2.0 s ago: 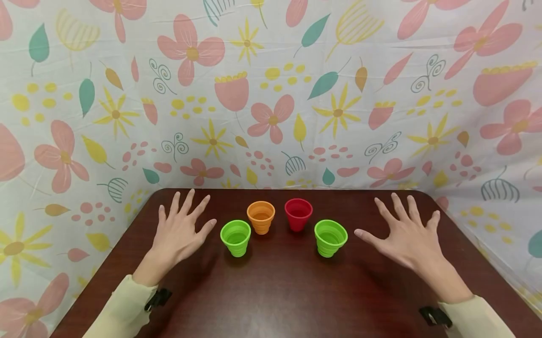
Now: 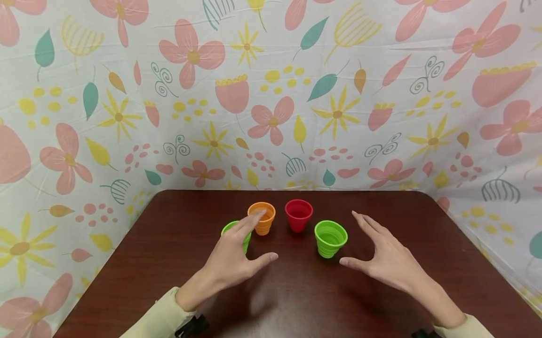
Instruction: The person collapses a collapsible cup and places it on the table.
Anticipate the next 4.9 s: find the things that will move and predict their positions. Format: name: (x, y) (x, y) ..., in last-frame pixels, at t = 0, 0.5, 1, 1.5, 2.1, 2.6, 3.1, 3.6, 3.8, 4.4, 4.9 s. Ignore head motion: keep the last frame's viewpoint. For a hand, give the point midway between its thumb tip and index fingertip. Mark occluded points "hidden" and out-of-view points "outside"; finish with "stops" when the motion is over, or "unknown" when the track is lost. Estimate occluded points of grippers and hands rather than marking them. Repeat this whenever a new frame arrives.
green collapsible silicone cup: (329, 238) (329, 238) (329, 238) (329, 238) (329, 238) (331, 238) (327, 240) (327, 242) (327, 242) (321, 240) (314, 240)
left hand: (281, 234) (295, 236) (306, 240) (315, 239) (327, 237) (331, 235) (330, 235) (331, 237) (330, 237) (323, 234) (315, 234)
right hand: (355, 234) (351, 236) (348, 237) (347, 236) (346, 236) (343, 235) (341, 237) (341, 239) (341, 239) (334, 238) (327, 238)

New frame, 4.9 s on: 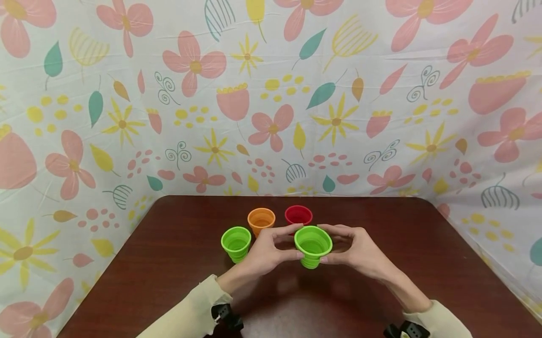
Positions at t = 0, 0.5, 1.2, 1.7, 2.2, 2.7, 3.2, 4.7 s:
green collapsible silicone cup: (313, 245) (307, 248) (301, 252) (302, 255) (301, 258) (301, 261) (299, 258) (300, 256)
left hand: (314, 239) (308, 242) (302, 245) stops
right hand: (326, 243) (321, 244) (316, 246) stops

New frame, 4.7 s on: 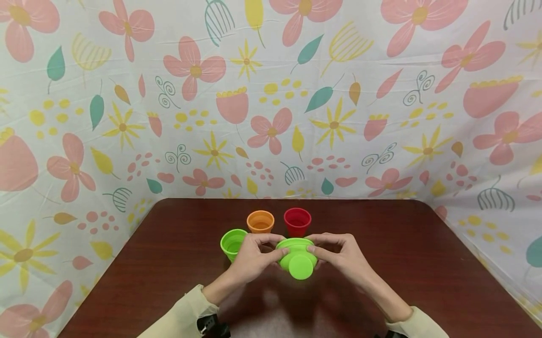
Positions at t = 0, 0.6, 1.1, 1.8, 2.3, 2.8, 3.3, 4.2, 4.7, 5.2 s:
green collapsible silicone cup: (298, 257) (296, 252) (296, 250) (299, 248) stops
left hand: (298, 248) (299, 242) (299, 239) (299, 241) (298, 240) (298, 240) (297, 237) (302, 241) stops

